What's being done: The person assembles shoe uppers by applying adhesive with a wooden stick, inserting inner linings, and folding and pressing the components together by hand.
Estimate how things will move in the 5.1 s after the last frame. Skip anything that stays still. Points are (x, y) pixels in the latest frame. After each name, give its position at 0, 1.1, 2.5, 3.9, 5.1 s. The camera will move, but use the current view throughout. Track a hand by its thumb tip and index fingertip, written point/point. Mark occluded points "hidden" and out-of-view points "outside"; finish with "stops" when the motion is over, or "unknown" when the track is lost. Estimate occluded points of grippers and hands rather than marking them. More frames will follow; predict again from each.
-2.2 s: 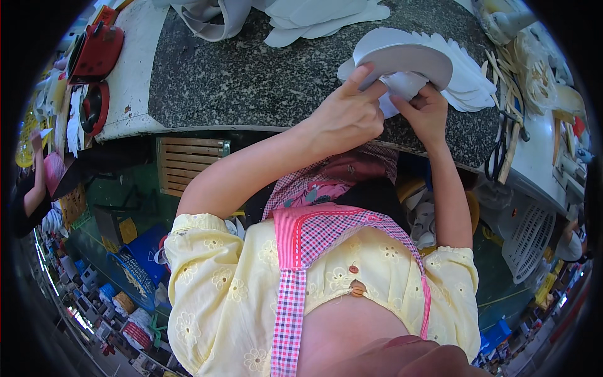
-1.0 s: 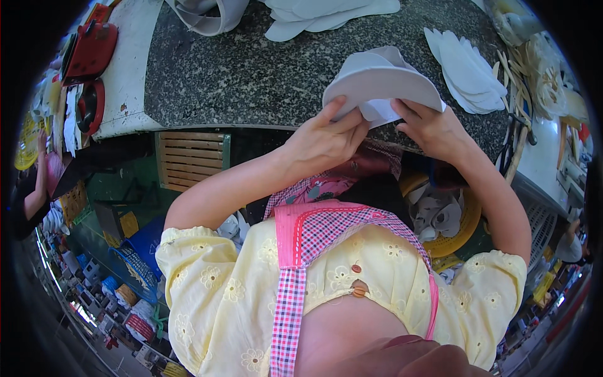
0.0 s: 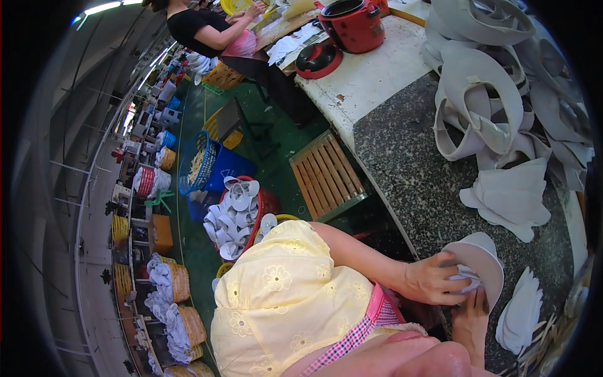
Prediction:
white shoe upper with sparkly bow: (476, 266) (497, 255) (464, 299) (508, 280) (500, 284)
left hand: (451, 295)/(461, 293) (462, 272)/(466, 266) (465, 309)/(472, 295) (494, 313)/(517, 276) (500, 288)/(511, 273)
right hand: (456, 311)/(469, 292) (485, 289)/(489, 277) (473, 323)/(479, 320) (504, 305)/(508, 289) (496, 317)/(501, 298)

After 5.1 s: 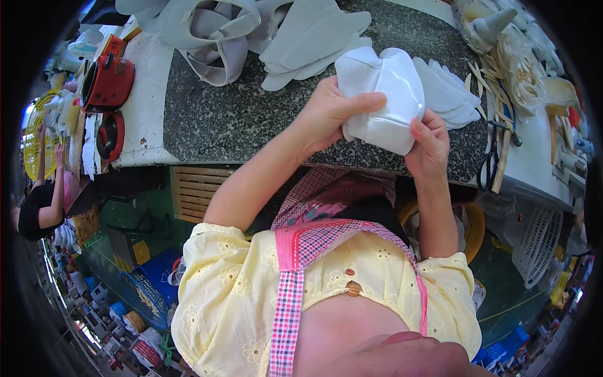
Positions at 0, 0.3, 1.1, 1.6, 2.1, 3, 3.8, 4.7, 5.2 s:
white shoe upper with sparkly bow: (382, 97) (393, 69) (376, 90) (377, 91) (370, 97) (390, 74) (381, 100) (383, 103) (383, 96)
hammer with wooden handle: (503, 156) (503, 156) (418, 145) (408, 128) (401, 129) (506, 152) stops
left hand: (382, 98)/(382, 79) (391, 76)/(391, 56) (353, 112)/(355, 106) (372, 120)/(403, 81) (351, 115)/(353, 109) (369, 38)/(388, 49) (395, 129)/(396, 91) (344, 133)/(353, 108) (351, 129)/(358, 117)
right hand: (417, 119)/(401, 103) (398, 130)/(402, 114) (420, 157)/(419, 149) (412, 146)/(417, 141) (403, 148)/(410, 138) (423, 102)/(412, 85) (426, 108)/(407, 99) (380, 147)/(377, 133) (476, 78)/(484, 76)

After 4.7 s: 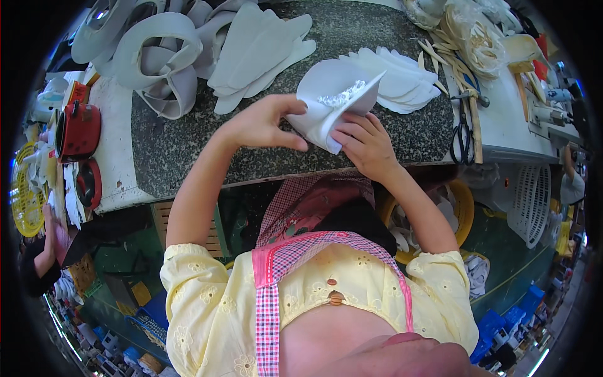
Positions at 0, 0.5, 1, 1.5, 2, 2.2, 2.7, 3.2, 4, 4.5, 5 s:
white shoe upper with sparkly bow: (336, 102) (334, 95) (313, 102) (301, 99) (300, 93) (297, 103) (305, 115) (311, 114) (313, 113) (328, 101) (320, 102)
thin beige strip: hidden (428, 50) (423, 56) (455, 50) (323, 131) (311, 120) (310, 128) (312, 126) (314, 128) (316, 121) (318, 114)
left hand: (302, 140)/(307, 114) (308, 135)/(314, 122) (290, 141)/(297, 133) (280, 134)/(282, 126) (283, 128)/(282, 120) (279, 136)/(280, 130) (282, 147)/(287, 135) (281, 147)/(291, 135) (284, 149)/(299, 129) (297, 149)/(305, 125) (294, 149)/(309, 125)
right hand: (343, 147)/(336, 134) (429, 56)/(437, 53) (425, 61)/(429, 59) (444, 53)/(450, 57) (347, 121)/(339, 110) (326, 119)/(317, 112) (325, 120)/(319, 117) (328, 116)/(321, 112) (324, 118)/(323, 110) (330, 114)/(329, 107) (335, 109)/(331, 100)

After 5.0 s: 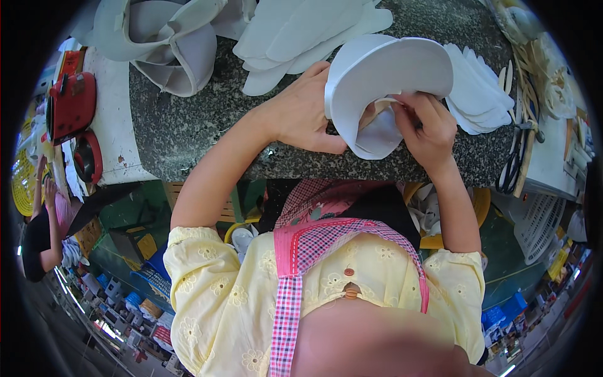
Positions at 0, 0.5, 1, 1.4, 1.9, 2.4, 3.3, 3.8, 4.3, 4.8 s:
white shoe upper with sparkly bow: (384, 92) (386, 79) (371, 109) (380, 71) (419, 124) (427, 104) (426, 125) (424, 134) (419, 116) (419, 123)
left hand: (342, 144)/(364, 117) (347, 138)/(370, 113) (337, 148)/(352, 139) (358, 132)/(363, 107) (412, 169)/(416, 140) (410, 154)/(410, 128) (397, 174)/(397, 147) (394, 156)/(386, 138) (383, 144)/(385, 131) (388, 162)/(397, 147)
right hand: (399, 104)/(399, 96) (395, 97)/(398, 87) (391, 113)/(389, 97) (377, 152)/(382, 110) (456, 139)/(434, 89) (460, 130)/(455, 93) (446, 133)/(451, 88) (414, 135)/(436, 108) (441, 114)/(441, 84) (426, 143)/(444, 107)

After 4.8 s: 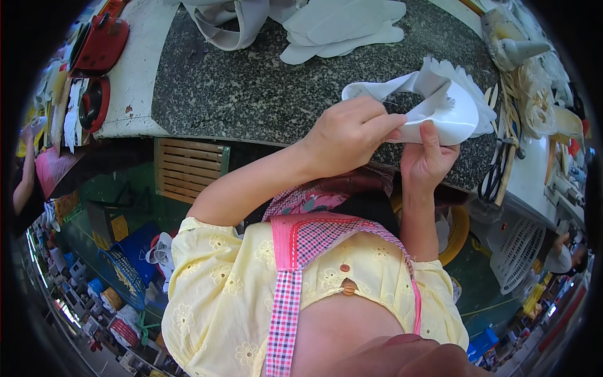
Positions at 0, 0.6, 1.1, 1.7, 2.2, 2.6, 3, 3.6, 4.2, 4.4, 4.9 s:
white shoe upper with sparkly bow: (419, 108) (410, 99) (421, 92) (422, 93) (420, 92) (418, 87) (414, 93) (422, 109) (407, 107) (412, 106) (398, 95)
left hand: (391, 138)/(401, 122) (393, 136)/(405, 118) (391, 106)/(395, 86) (393, 105)/(410, 98) (402, 111)/(415, 105) (406, 121)/(411, 108) (390, 114)/(397, 106) (392, 141)/(393, 135) (394, 147)/(393, 120) (378, 138)/(386, 124) (383, 127)/(393, 108)
right hand: (424, 125)/(439, 102) (425, 114)/(431, 94) (427, 116)/(449, 91) (429, 115)/(442, 92) (427, 115)/(437, 91) (427, 109)/(436, 89) (427, 114)/(437, 94) (434, 141)/(448, 110) (443, 132)/(430, 105) (438, 135)/(441, 107) (450, 136)/(424, 99)

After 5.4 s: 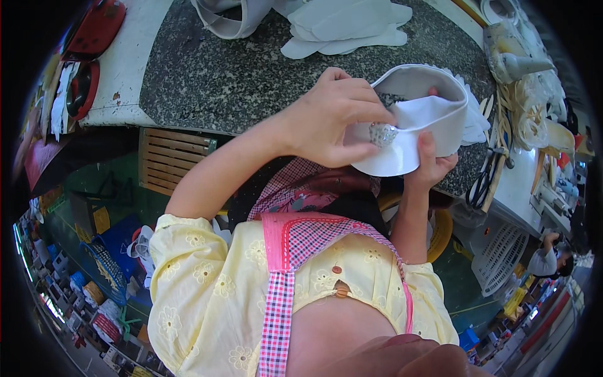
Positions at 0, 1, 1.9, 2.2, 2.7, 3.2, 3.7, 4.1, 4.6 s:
white shoe upper with sparkly bow: (412, 120) (389, 110) (391, 122) (393, 126) (404, 108) (428, 107) (410, 101) (404, 141) (388, 104)
left hand: (369, 143)/(387, 129) (410, 94)/(409, 91) (415, 96)/(407, 106) (414, 96)/(406, 106) (412, 131)/(415, 107) (406, 121)/(407, 112) (416, 133)/(421, 114) (411, 165)/(414, 149) (338, 123)/(360, 119)
right hand: (426, 127)/(439, 102) (441, 122)/(438, 100) (433, 139)/(427, 100) (434, 144)/(421, 99) (440, 142)/(432, 103) (438, 147)/(452, 110) (417, 140)/(429, 106) (430, 170)/(460, 161) (401, 151)/(391, 126)

